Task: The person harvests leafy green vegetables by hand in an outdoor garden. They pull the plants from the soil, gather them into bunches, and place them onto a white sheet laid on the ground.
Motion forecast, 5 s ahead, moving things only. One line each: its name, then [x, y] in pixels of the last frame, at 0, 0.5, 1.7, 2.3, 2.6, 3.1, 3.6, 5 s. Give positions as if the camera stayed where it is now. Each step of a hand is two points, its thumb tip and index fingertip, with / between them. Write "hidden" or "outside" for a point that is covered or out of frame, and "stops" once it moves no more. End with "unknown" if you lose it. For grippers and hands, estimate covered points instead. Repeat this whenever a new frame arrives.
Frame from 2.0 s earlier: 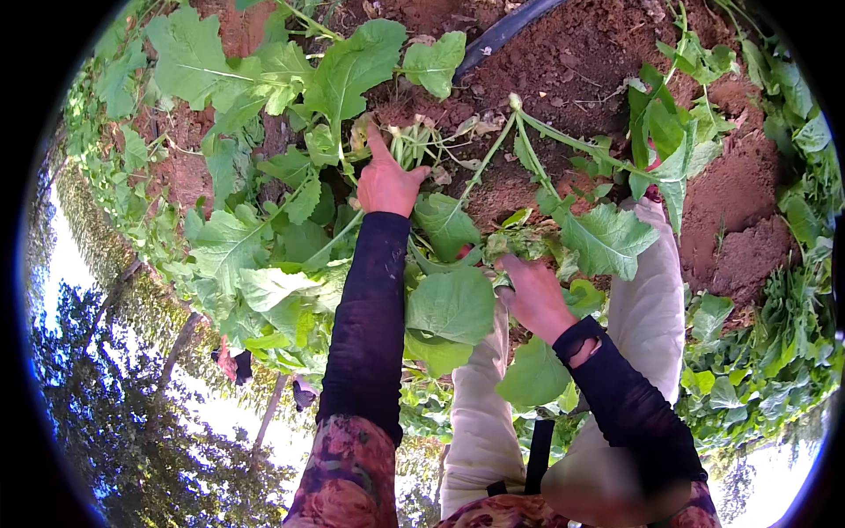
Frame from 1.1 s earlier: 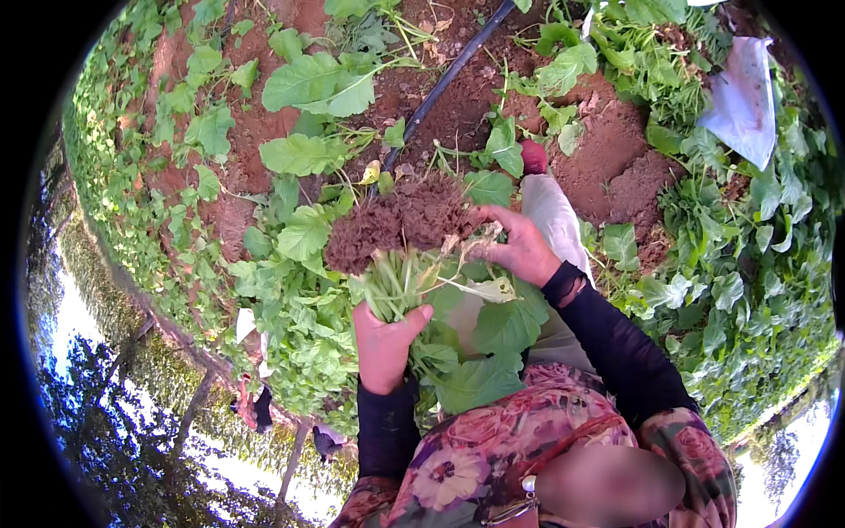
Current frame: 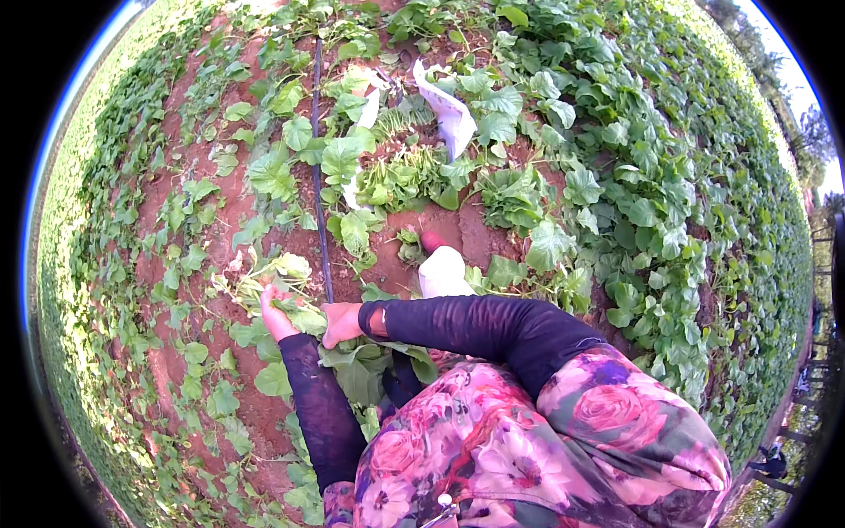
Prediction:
bunch of leafy greens with soil-covered roots: [296, 304] [393, 260] [375, 193] hidden hidden hidden hidden hidden
bunch of leafy greens with roots: hidden hidden hidden hidden hidden hidden [387, 421] [399, 436]
left hand: [265, 285]/[272, 289] [332, 270]/[343, 270] [372, 194]/[360, 190] [374, 323]/[367, 320] [405, 389]/[399, 391] [340, 390]/[341, 390] [385, 394]/[388, 402] [394, 417]/[398, 421]
right hand: [326, 346]/[323, 317] [386, 251]/[374, 232] [471, 218]/[464, 196] [443, 305]/[437, 302] [416, 370]/[405, 366] [432, 392]/[430, 391] [426, 383]/[425, 382] [429, 398]/[423, 396]

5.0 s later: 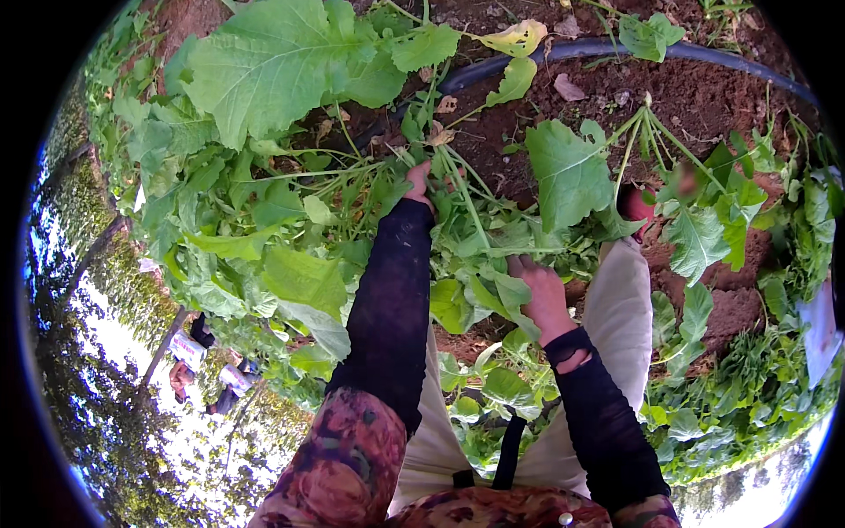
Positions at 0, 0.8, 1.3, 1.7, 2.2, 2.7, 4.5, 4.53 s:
bunch of leafy greens with roots: [389, 191] [330, 179] [320, 194] [319, 201] [355, 258] [436, 281] [460, 345] [463, 344]
left hand: [427, 168]/[420, 174] [384, 172]/[378, 159] [365, 191]/[359, 183] [366, 194]/[362, 194] [388, 245]/[379, 244] [437, 276]/[423, 270] [432, 324]/[449, 317] [432, 319]/[450, 311]
right hand: [512, 286]/[512, 269] [510, 283]/[513, 264] [510, 280]/[515, 261] [513, 279]/[518, 266] [512, 278]/[515, 267] [484, 272]/[487, 253] [470, 332]/[469, 299] [467, 338]/[464, 305]

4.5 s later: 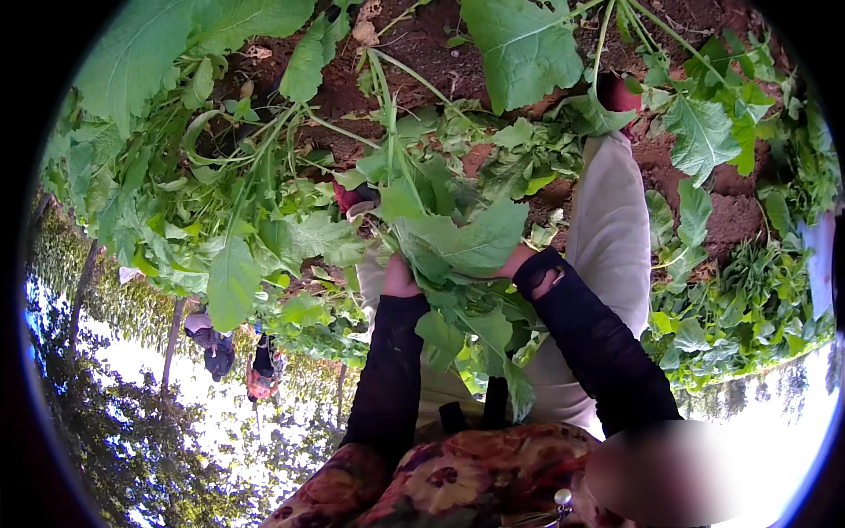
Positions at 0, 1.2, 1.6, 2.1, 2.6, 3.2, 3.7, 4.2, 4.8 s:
bunch of leafy greens with roots: [442, 264] [410, 241] [391, 276] [397, 256] [388, 212] [380, 218] [283, 208] [270, 182] [245, 172]
left hand: [406, 242]/[425, 230] [366, 212]/[376, 200] [356, 260]/[365, 254] [370, 219]/[365, 207] [407, 204]/[395, 198] [396, 219]/[382, 213] [305, 174]/[298, 171] [274, 155]/[272, 138] [292, 160]/[284, 149]
right hand: [445, 258]/[435, 222] [411, 269]/[414, 250] [394, 259]/[398, 230] [388, 287]/[395, 241] [425, 262]/[412, 208] [436, 324]/[397, 288] [432, 280]/[405, 245] [429, 275]/[404, 246] [422, 267]/[400, 240]

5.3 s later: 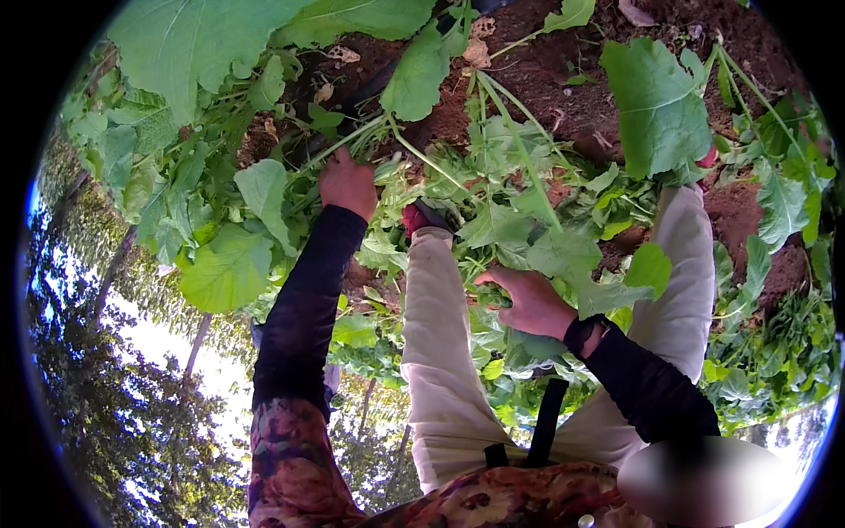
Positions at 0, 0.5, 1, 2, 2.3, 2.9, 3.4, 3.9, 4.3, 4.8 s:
bunch of leafy greens with roots: [310, 205] [305, 200] [332, 245] hidden hidden hidden hidden hidden hidden hidden
left hand: [361, 181]/[359, 177] [363, 185]/[358, 175] [374, 231]/[370, 223] unknown

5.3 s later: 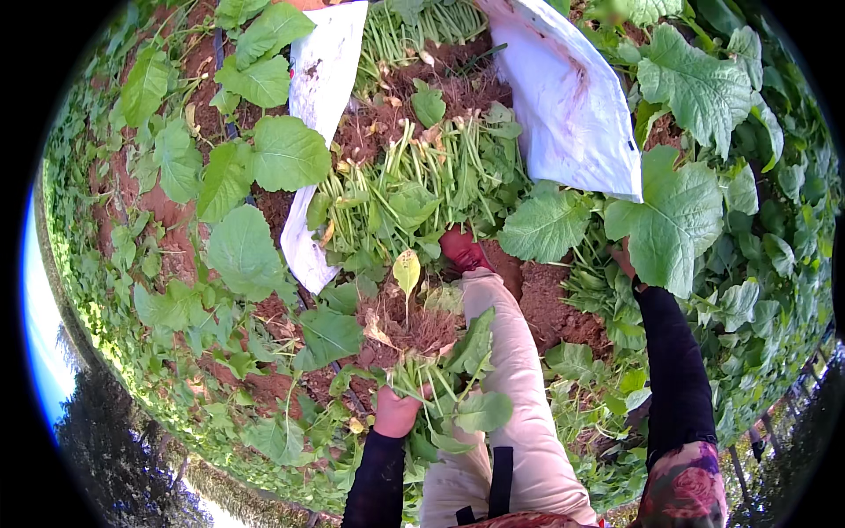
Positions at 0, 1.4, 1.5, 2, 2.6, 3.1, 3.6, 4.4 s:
bunch of leafy greens with roots: [422, 363] [334, 48] [337, 51] [329, 57] [366, 62] hidden hidden hidden
white sack sheet: [442, 112] [442, 112] [442, 112] [442, 112] [439, 65] [412, 170] [431, 251] [487, 330]
left hand: [427, 384]/[424, 376] [382, 78]/[396, 70] [372, 98]/[387, 84] [380, 69]/[338, 64] [367, 88]/[344, 71] [309, 248]/[293, 244] [375, 337]/[375, 330] [427, 404]/[426, 397]
right hand: [658, 226]/[661, 208] [591, 275]/[598, 255] [598, 273]/[605, 253] [552, 252]/[581, 230] [601, 190]/[624, 174] [558, 194]/[562, 174] [542, 305]/[543, 290] [578, 373]/[580, 357]

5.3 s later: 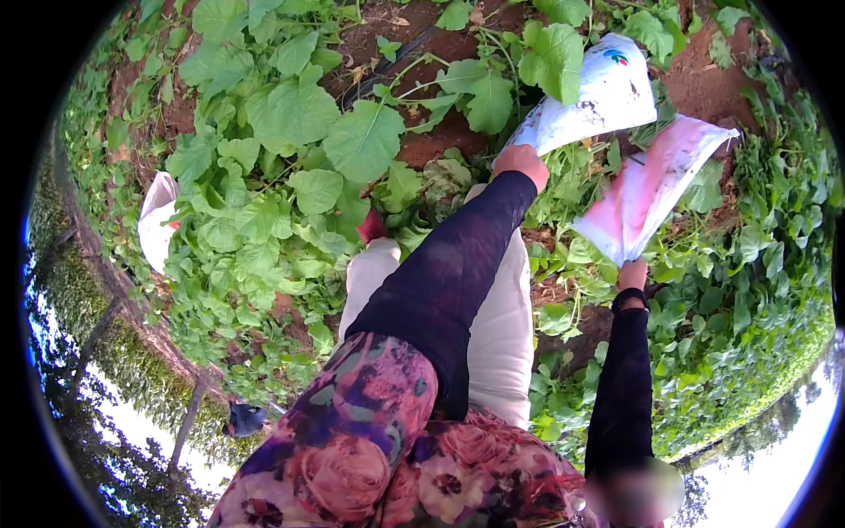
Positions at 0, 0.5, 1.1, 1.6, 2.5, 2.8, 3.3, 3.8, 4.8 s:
white sack sheet: [623, 145] [551, 191] [495, 178] stops
leafy green plant with long stalks: hidden [242, 76] [242, 76] [258, 43] [257, 29] [256, 30] [229, 30] [247, 35] [241, 47]
left hand: [531, 164]/[525, 164] [457, 227]/[454, 226] [337, 31]/[343, 30] [327, 34]/[329, 28] [327, 21]/[332, 10] [328, 15]/[325, 9] [313, 11]/outside [314, 62]/[306, 36] [309, 37]/[305, 27]
right hand: [629, 260]/[628, 257] [551, 314]/[555, 307] [318, 267]/[321, 269] [310, 242]/[306, 240] [297, 235]/[297, 230] [302, 241]/[300, 233] [303, 245]/[300, 238] [297, 237]/[295, 223] [301, 241]/[299, 234]

